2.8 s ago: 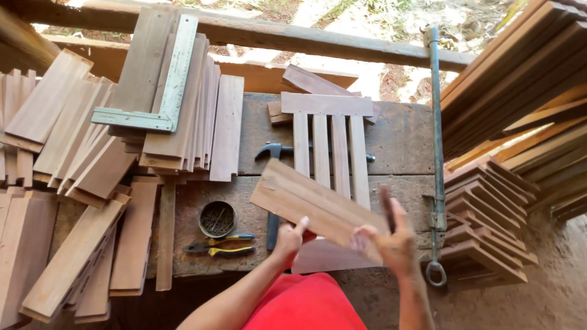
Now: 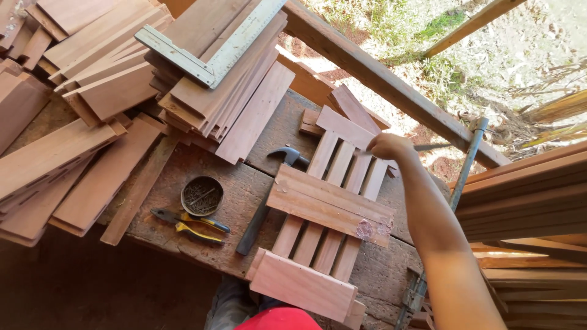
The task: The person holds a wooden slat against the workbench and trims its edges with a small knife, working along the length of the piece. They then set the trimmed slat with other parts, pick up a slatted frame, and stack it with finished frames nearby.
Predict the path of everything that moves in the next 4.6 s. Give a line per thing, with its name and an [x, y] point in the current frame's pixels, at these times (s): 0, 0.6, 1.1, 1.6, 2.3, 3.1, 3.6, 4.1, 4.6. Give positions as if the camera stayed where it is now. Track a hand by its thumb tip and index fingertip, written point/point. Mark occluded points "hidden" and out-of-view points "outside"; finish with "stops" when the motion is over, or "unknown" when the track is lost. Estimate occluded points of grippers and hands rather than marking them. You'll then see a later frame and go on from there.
long thin metal blade knife: [417, 148] [422, 262] [435, 262] [426, 264] [419, 318] [420, 301] [430, 310] [429, 311] [420, 304]
right hand: [376, 152]/[371, 150] [410, 259]/[404, 245] [401, 242]/[391, 232] [396, 249]/[384, 235] [390, 307]/[379, 297] [385, 304]/[376, 301] [398, 310]/[385, 303] [395, 304]/[385, 297] [389, 300]/[379, 296]

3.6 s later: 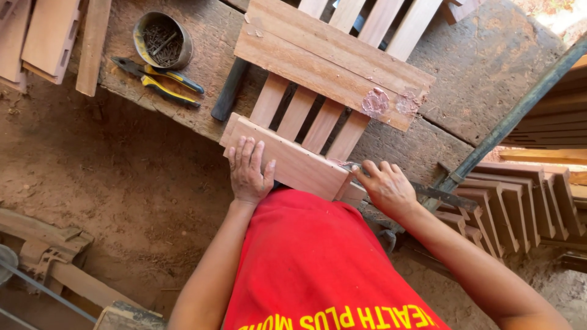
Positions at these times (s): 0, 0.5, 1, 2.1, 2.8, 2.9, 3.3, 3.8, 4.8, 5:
long thin metal blade knife: [409, 185] [406, 186] [398, 177] [393, 175] [389, 176] [389, 174] [400, 180] [377, 195] [399, 191] [401, 185]
right hand: [371, 180]/[358, 170] [367, 173]/[358, 164] [361, 167]/[350, 162] [354, 164]/[342, 158] [354, 162]/[345, 157] [354, 162]/[344, 158] [364, 169]/[356, 165] [355, 175]/[345, 165] [361, 176]/[351, 171] [363, 172]/[350, 166]

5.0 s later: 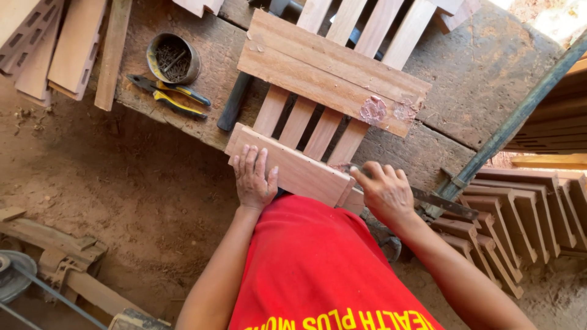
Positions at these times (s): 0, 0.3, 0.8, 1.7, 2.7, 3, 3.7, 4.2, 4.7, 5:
long thin metal blade knife: [408, 191] [400, 193] [399, 193] [388, 182] [409, 171] [399, 178] [396, 164] [399, 161] [381, 162] [368, 173]
right hand: [370, 177]/[357, 172] [358, 179]/[349, 174] [371, 178]/[360, 172] [365, 169]/[353, 168] [365, 169]/[357, 167] [354, 173]/[345, 170] [353, 163]/[345, 160] [347, 165]/[347, 165] [348, 154]/[336, 148] [336, 163]/[325, 153]

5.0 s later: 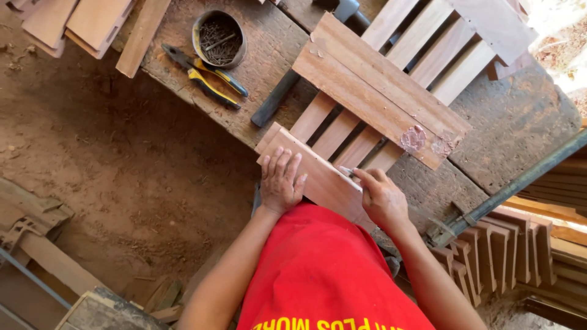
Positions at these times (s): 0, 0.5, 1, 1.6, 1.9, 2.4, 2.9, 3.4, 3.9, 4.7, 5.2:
wooden board with a blob of pink putty: [381, 92] [381, 92] [376, 91] [378, 102] [380, 102] [381, 97] [381, 97] [376, 95] [385, 80] [381, 94] [381, 97]
long thin metal blade knife: [396, 202] [399, 200] [405, 203] [412, 172] [414, 175] [420, 187] [422, 171] [439, 181] [440, 166] [439, 179] [434, 187]
left hand: [306, 175]/[299, 154] [312, 169]/[308, 150] [347, 124]/[399, 69] [372, 136]/[392, 88] [375, 138]/[393, 88] [377, 132]/[394, 86] [376, 132]/[394, 85] [365, 129]/[396, 77] [370, 123]/[389, 76] [366, 129]/[386, 84] [364, 129]/[383, 85]
right hand: [365, 185]/[355, 173] [389, 189]/[389, 175] [403, 203]/[404, 189] [417, 147]/[434, 138] [413, 157]/[425, 145] [437, 164]/[442, 152] [429, 158]/[424, 159] [434, 172]/[439, 158] [431, 163]/[437, 149] [425, 167]/[431, 153] [421, 166]/[425, 152]

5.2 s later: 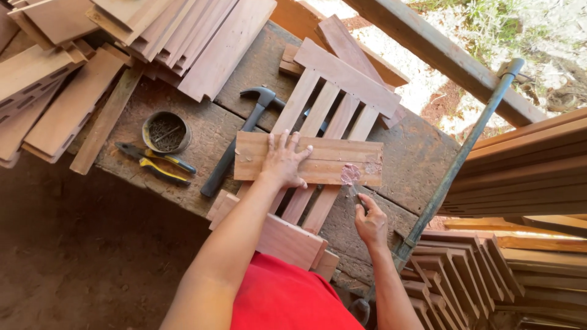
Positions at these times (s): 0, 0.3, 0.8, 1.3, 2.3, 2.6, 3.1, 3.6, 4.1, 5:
wooden board with a blob of pink putty: [309, 159] [308, 164] [318, 171] stops
long thin metal blade knife: [375, 224] [381, 225] [371, 241] [337, 255] [355, 250] [357, 258] [370, 260] [344, 265] [336, 259] [336, 255]
left hand: [304, 187]/[309, 150] [304, 189]/[308, 153] [292, 191]/[288, 164] [265, 241]/[251, 220] stops
right hand: [360, 208]/[359, 196] [361, 208]/[359, 197] [349, 228]/[344, 214] [314, 242]/[304, 234] [325, 247]/[315, 242] [327, 253]/[315, 245] [338, 250]/[324, 241] [314, 255]/[303, 242] [311, 246]/[299, 237] [314, 244]/[301, 236]

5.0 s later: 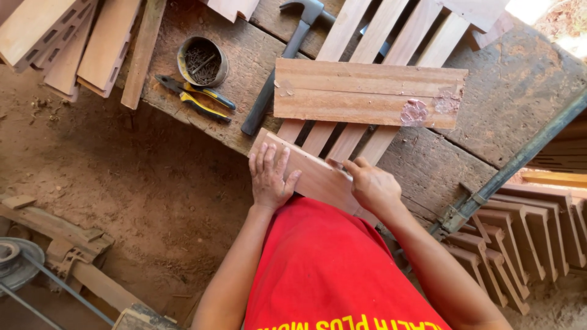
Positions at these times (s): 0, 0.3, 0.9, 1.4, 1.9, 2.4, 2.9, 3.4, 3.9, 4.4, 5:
long thin metal blade knife: [381, 192] [382, 191] [387, 200] [384, 201] [395, 197] [386, 194] [384, 195] [395, 199] [416, 199] [382, 192] [397, 194]
right hand: [356, 178]/[343, 168] [357, 176]/[346, 167] [352, 183]/[342, 175] [357, 186]/[347, 178] [359, 182]/[350, 175] [353, 179]/[343, 169] [345, 179]/[337, 172] [357, 186]/[349, 176] [376, 183]/[366, 172] [344, 175]/[343, 163] [353, 178]/[352, 171]

